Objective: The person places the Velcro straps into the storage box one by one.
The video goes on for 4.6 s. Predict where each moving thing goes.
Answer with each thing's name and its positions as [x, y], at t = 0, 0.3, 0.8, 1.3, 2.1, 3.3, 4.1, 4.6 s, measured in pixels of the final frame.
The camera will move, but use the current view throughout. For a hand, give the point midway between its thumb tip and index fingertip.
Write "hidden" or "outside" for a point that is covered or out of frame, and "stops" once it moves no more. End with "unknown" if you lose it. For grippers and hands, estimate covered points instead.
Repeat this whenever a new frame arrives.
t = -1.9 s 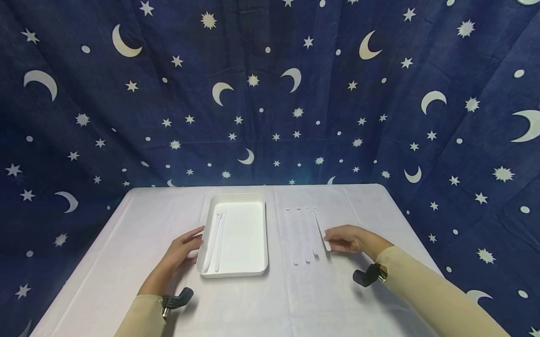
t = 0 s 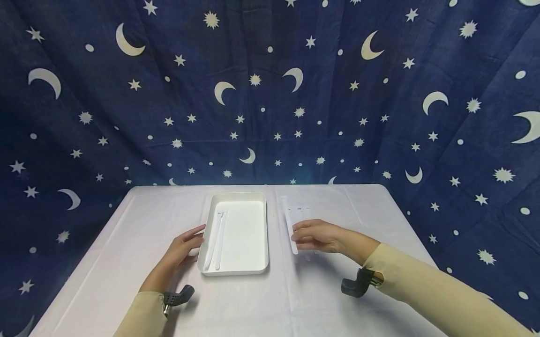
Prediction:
white Velcro strap: [289, 225] [281, 225] [266, 225] [249, 229] [230, 238] [226, 240] stops
right hand: [294, 236] [284, 237] [267, 237] [251, 241] [232, 248] [225, 253] [239, 246] [272, 228]

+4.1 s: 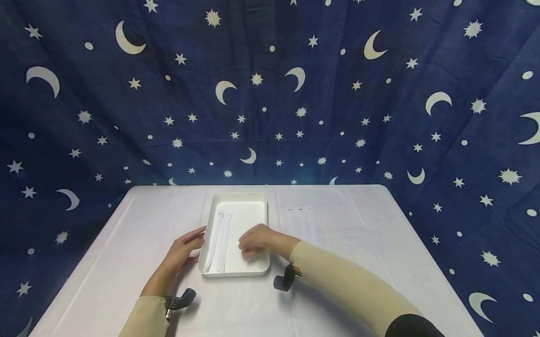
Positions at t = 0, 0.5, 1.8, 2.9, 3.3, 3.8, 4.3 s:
right hand: [240, 247] [274, 229] [319, 247] [320, 249] [319, 248] stops

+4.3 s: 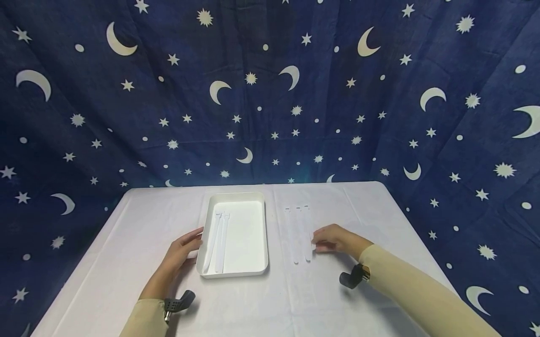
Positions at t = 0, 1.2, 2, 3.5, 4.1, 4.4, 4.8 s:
white Velcro strap: [310, 229] [310, 220] [290, 222] [248, 221] [239, 227] [236, 232] [233, 234]
right hand: [315, 243] [314, 233] [296, 235] [250, 235] [241, 242] [239, 244] [236, 247]

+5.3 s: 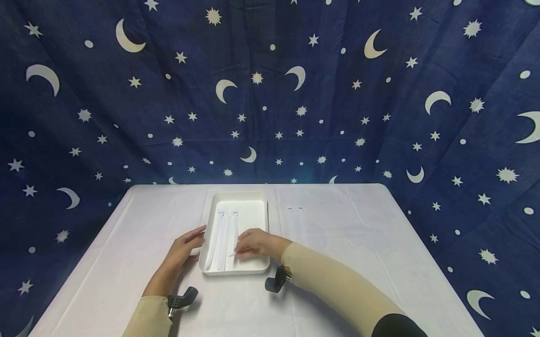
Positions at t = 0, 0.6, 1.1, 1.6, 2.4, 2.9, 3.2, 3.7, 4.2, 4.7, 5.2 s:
white Velcro strap: [305, 233] [305, 233] [305, 233] [305, 233] [305, 234] [304, 234] [304, 234] [304, 233] [302, 233] [303, 228] [300, 223]
right hand: [237, 248] [250, 236] [305, 226] [311, 244] [311, 247] [311, 247] [310, 245] [308, 244] [309, 242] [309, 241] [305, 236]

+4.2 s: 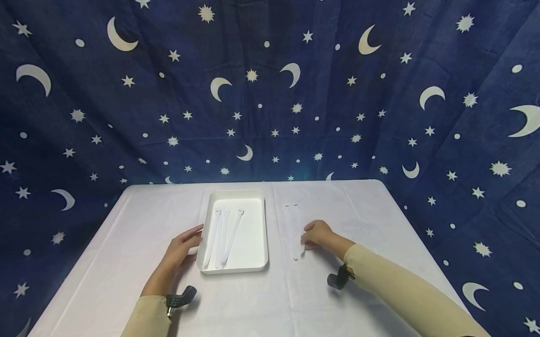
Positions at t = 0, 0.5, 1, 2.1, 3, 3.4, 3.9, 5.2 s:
white Velcro strap: [300, 230] [300, 225] [297, 220] [274, 226] [254, 228] [249, 227] [244, 229] [236, 237]
right hand: [306, 239] [307, 238] [302, 233] [279, 238] [257, 237] [251, 235] [245, 239] [239, 243]

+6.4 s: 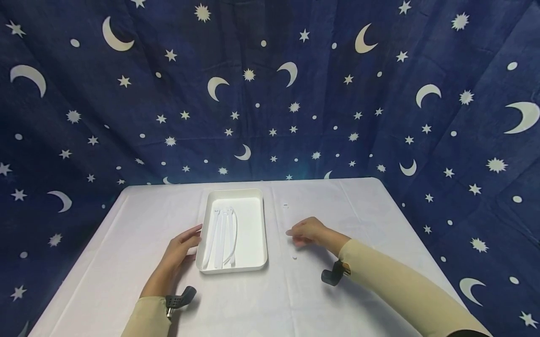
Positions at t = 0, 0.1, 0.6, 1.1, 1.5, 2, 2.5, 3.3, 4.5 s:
white Velcro strap: [289, 231] [289, 231] [289, 231] [289, 231] [289, 231] [288, 231] [287, 230] [288, 225] [266, 224]
right hand: [291, 235] [293, 239] [295, 245] [295, 245] [294, 245] [293, 242] [293, 243] [292, 239] [269, 234]

